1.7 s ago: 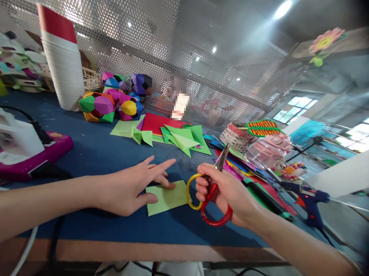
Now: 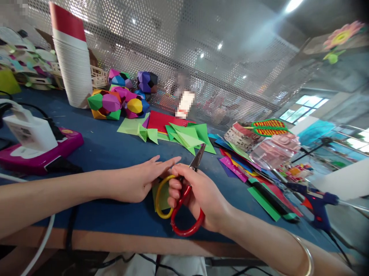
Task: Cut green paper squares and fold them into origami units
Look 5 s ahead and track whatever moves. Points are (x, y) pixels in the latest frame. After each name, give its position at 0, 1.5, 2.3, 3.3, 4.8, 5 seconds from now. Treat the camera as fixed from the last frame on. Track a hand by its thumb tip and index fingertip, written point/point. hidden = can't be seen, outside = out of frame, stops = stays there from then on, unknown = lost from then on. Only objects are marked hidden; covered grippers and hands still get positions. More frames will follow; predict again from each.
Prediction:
scissors with red and yellow handles: (185, 190) (227, 173) (236, 179) stops
light green origami paper: (162, 197) (175, 195) (164, 176) (170, 149) (177, 159) (177, 154)
left hand: (154, 183)/(184, 163) (159, 181)/(185, 161) (174, 158)/(178, 154) (180, 156)/(180, 143) (190, 168)/(185, 150) (183, 152)/(179, 148)
right hand: (171, 165)/(178, 176) (223, 173)/(227, 170) (182, 162)/(180, 167) (196, 153)/(197, 154) (187, 175)/(177, 167) (190, 167)/(184, 163)

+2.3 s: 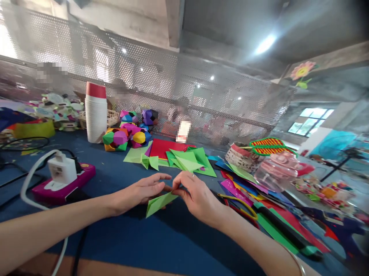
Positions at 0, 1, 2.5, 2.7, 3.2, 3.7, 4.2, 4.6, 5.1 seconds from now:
light green origami paper: (160, 202) (165, 176) (171, 185) (172, 180) (171, 174) (176, 179) (170, 185) (180, 208) (179, 207)
left hand: (168, 184)/(174, 180) (173, 183)/(175, 169) (180, 194)/(180, 176) (176, 178)/(175, 174) (171, 176)/(176, 172) (170, 170)/(178, 176) (177, 180)/(176, 180) (169, 203)/(181, 199) (168, 226)/(179, 230)
right hand: (177, 188)/(174, 193) (190, 178)/(193, 179) (182, 200)/(172, 193) (185, 192)/(179, 189) (185, 187)/(186, 187) (186, 179)/(191, 183) (186, 200)/(180, 200) (190, 225)/(183, 230) (189, 228)/(190, 230)

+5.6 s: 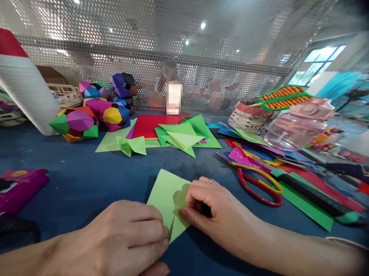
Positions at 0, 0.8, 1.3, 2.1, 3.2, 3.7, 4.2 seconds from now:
light green origami paper: (171, 203) (173, 200) (174, 203) (179, 206) (179, 200) stops
left hand: (168, 256)/(182, 252) (170, 257)/(184, 261) (146, 255)/(174, 251) (171, 216)/(169, 226) (173, 213)/(159, 210) (169, 202)/(159, 196) (163, 190)/(153, 180)
right hand: (181, 208)/(195, 215) (179, 217)/(187, 207) (198, 205)/(191, 200) (201, 234)/(172, 249) (198, 250)/(162, 245) (197, 248)/(164, 246) (195, 257)/(164, 246)

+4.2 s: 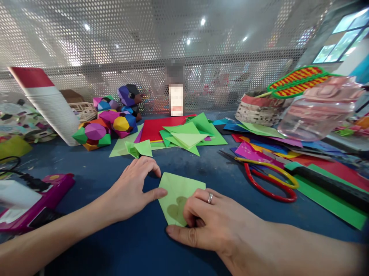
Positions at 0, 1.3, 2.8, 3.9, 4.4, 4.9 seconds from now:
light green origami paper: (179, 198) (185, 202) (185, 211) (184, 206) (185, 207) (193, 212)
left hand: (166, 188)/(158, 179) (173, 235)/(180, 220) (161, 254)/(194, 254) outside/(202, 270) outside/(204, 271) (193, 273)/(199, 262)
right hand: (198, 250)/(169, 238) (196, 189)/(189, 179) (199, 238)/(205, 234) (189, 218)/(203, 215) (194, 217)/(196, 199) (199, 193)/(195, 181)

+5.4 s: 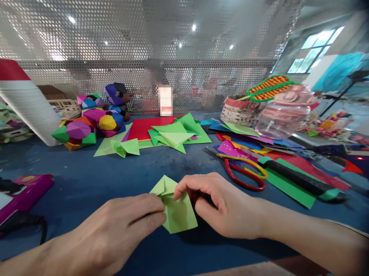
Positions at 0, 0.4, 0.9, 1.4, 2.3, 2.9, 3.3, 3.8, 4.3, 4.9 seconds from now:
light green origami paper: (174, 205) (169, 202) (169, 208) (166, 206) (166, 201) (168, 203) (168, 206) (170, 205) (162, 181) (147, 149)
left hand: (144, 220)/(169, 220) (143, 213)/(166, 211) (152, 238)/(171, 226) (159, 256)/(172, 243) (164, 240)/(178, 242) (162, 249)/(165, 259) (147, 252)/(163, 265) (141, 238)/(165, 228) (170, 180)/(170, 168) (144, 139)/(152, 145)
right hand: (195, 202)/(176, 202) (185, 211)/(178, 218) (183, 228)/(181, 234) (168, 211)/(180, 209) (171, 211)/(174, 194) (176, 209)/(175, 184) (177, 214)/(174, 177) (184, 194)/(184, 190) (164, 156)/(162, 158) (143, 159)/(150, 163)

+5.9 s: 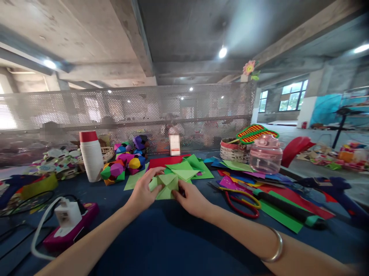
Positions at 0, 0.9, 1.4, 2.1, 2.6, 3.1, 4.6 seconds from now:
light green origami paper: (165, 185) (170, 178) (170, 182) (173, 182) (175, 183) (171, 186) (164, 193)
left hand: (165, 186)/(165, 170) (165, 176)/(165, 181) (169, 187)/(167, 186) (166, 186)/(162, 187) (166, 194)/(174, 181) (164, 185)/(167, 187) (167, 185)/(166, 186)
right hand: (173, 193)/(172, 192) (178, 185)/(181, 190) (171, 190)/(171, 190) (176, 188)/(175, 187) (177, 190)/(175, 187) (178, 193)/(174, 194) (175, 193)/(168, 185)

